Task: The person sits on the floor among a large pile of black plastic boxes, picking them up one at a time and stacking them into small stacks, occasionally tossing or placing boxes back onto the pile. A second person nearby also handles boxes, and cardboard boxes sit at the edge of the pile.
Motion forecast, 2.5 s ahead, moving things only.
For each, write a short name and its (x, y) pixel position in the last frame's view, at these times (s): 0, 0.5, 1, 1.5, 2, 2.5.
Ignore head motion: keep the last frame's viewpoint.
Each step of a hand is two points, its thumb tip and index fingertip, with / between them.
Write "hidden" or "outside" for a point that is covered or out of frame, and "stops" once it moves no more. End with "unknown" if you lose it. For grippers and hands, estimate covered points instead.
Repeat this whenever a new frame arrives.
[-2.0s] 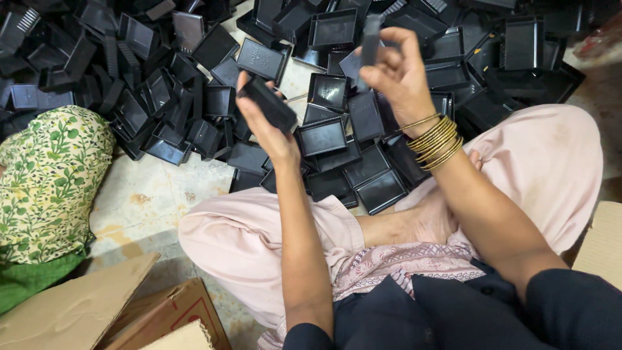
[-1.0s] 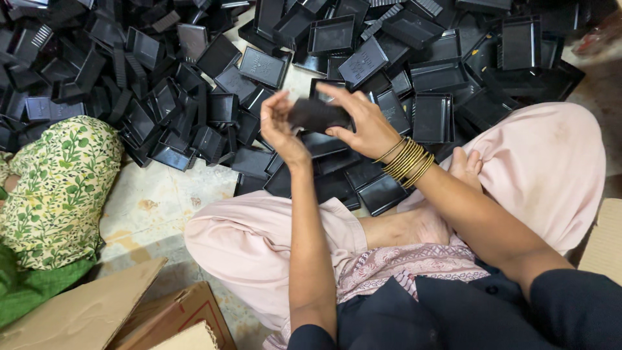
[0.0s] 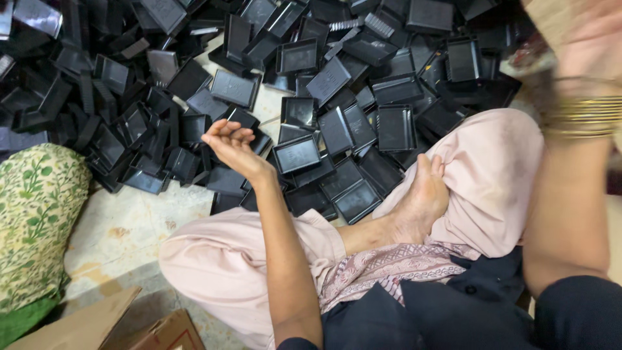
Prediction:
black plastic box tray: (296, 155) (300, 136) (222, 145) (276, 111) (268, 127) (272, 124)
black plastic box lid: (297, 113) (307, 101) (298, 102) (295, 112) (291, 108) (285, 120)
left hand: (203, 139)/(224, 122) (218, 127)/(228, 123) (211, 131)/(209, 128) (272, 112)/(259, 95) (249, 119)/(257, 99) (261, 120)/(271, 100)
right hand: (556, 2)/(560, 1) (329, 144)/(311, 115) (298, 147)/(285, 124) (300, 142)/(302, 95) (295, 131)/(302, 94) (289, 151)/(283, 98)

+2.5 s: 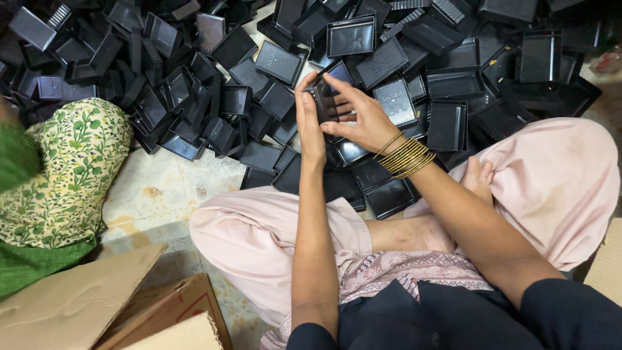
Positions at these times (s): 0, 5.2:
left hand: (301, 95)/(313, 75) (319, 163)/(326, 140)
right hand: (325, 130)/(326, 74) (380, 72)/(370, 52)

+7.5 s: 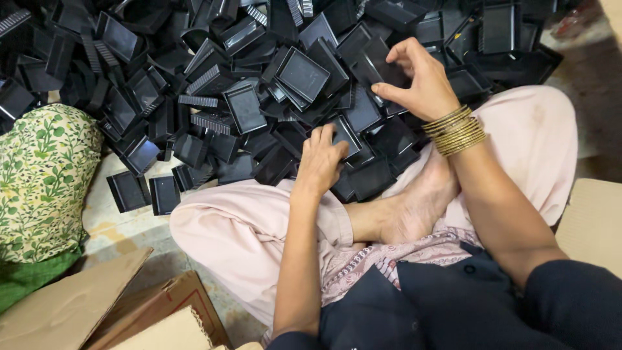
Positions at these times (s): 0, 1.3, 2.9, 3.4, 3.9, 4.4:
black plastic box tray: (343, 136) (309, 125) hidden hidden hidden hidden
black plastic box lid: (377, 66) (318, 118) hidden hidden hidden hidden
black plastic box tray: (499, 28) (499, 28) (499, 28) (498, 10) (307, 118) (322, 118)
black plastic box lid: hidden hidden hidden hidden (371, 76) (333, 112)
left hand: (342, 161)/(343, 146) (275, 118)/(280, 97) (261, 116)/(280, 97) (264, 102)/(280, 103) (276, 105)/(290, 83) (285, 106)/(306, 83)
right hand: (377, 89)/(394, 59) (320, 145)/(316, 96) (583, 41)/(569, 33) (473, 25)/(487, 22) (366, 111)/(372, 86) (334, 124)/(335, 86)

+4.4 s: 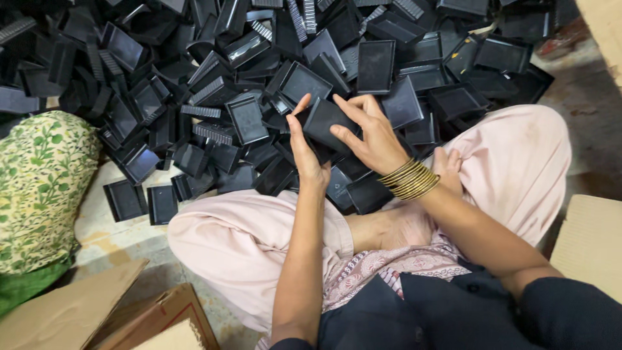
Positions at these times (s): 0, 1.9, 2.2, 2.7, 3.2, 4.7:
black plastic box tray: hidden hidden hidden (314, 123) (288, 134) (302, 126)
black plastic box lid: (375, 66) (375, 66) (375, 66) (375, 66) (342, 86) (308, 121)
left hand: (285, 117)/(306, 96) (248, 128)/(274, 112) (262, 118)/(284, 112) (286, 112)/(297, 93) (265, 120)/(270, 106) (279, 116)/(286, 91)
right hand: (334, 135)/(335, 99) (583, 55)/(585, 42) (450, 52)/(452, 53) (337, 100)/(340, 96) (352, 89)/(360, 67) (312, 153)/(304, 95)

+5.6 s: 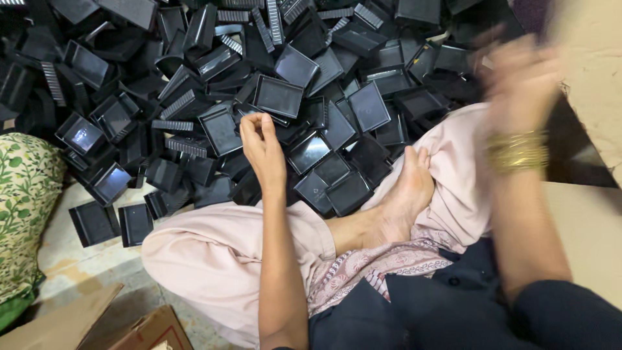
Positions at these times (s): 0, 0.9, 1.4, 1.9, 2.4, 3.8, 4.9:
black plastic box tray: (309, 154) (311, 148) (289, 133) (291, 139) (291, 139) hidden hidden
black plastic box lid: (369, 105) (364, 107) (299, 129) (297, 134) (297, 133) hidden hidden
left hand: (263, 115)/(267, 120) (323, 163)/(314, 140) (270, 132)/(282, 110) (266, 134)/(279, 108) (265, 131)/(280, 107) (223, 138)/(245, 119) (228, 134)/(239, 112)
right hand: (516, 47)/(515, 44) (359, 124)/(375, 92) (316, 150)/(314, 118) (302, 160)/(299, 110) (300, 158)/(299, 105) (507, 44)/(503, 46) (299, 93)/(302, 57)

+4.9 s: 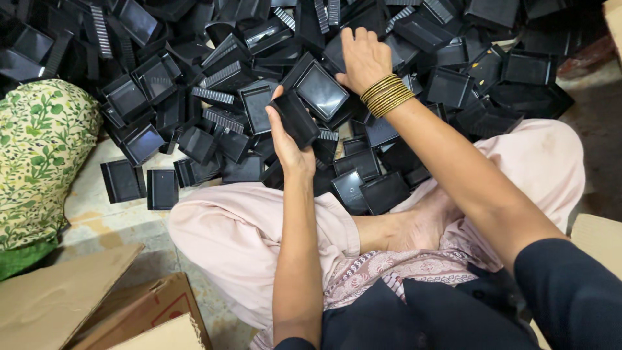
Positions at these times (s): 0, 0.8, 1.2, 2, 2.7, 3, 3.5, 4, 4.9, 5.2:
black plastic box tray: (294, 119) (321, 111) (316, 114) (312, 116) hidden hidden hidden hidden hidden hidden
black plastic box lid: (340, 51) (342, 101) (352, 91) (321, 112) hidden hidden hidden hidden hidden hidden
black plastic box tray: hidden hidden hidden hidden hidden hidden (350, 110) (275, 125) (306, 124) (307, 122)
black plastic box lid: hidden hidden hidden hidden hidden hidden hidden (324, 88) (316, 120) (317, 118)
left hand: (266, 108)/(279, 87) (329, 101)/(327, 83) (295, 99)/(290, 80) (279, 110)/(294, 86) (272, 107)/(291, 88) (274, 101)/(295, 93) (359, 113)/(346, 84) (240, 115)/(256, 96) (277, 105)/(290, 84) (280, 106)/(292, 85)
right hand: (340, 76)/(351, 38) (339, 122)/(346, 83) (349, 104)/(359, 62) (322, 143)/(328, 85) (606, 55)/(580, 68) (445, 104)/(459, 93) (372, 98)/(375, 96) (329, 110)/(331, 94) (322, 144)/(323, 96) (322, 142)/(324, 96)

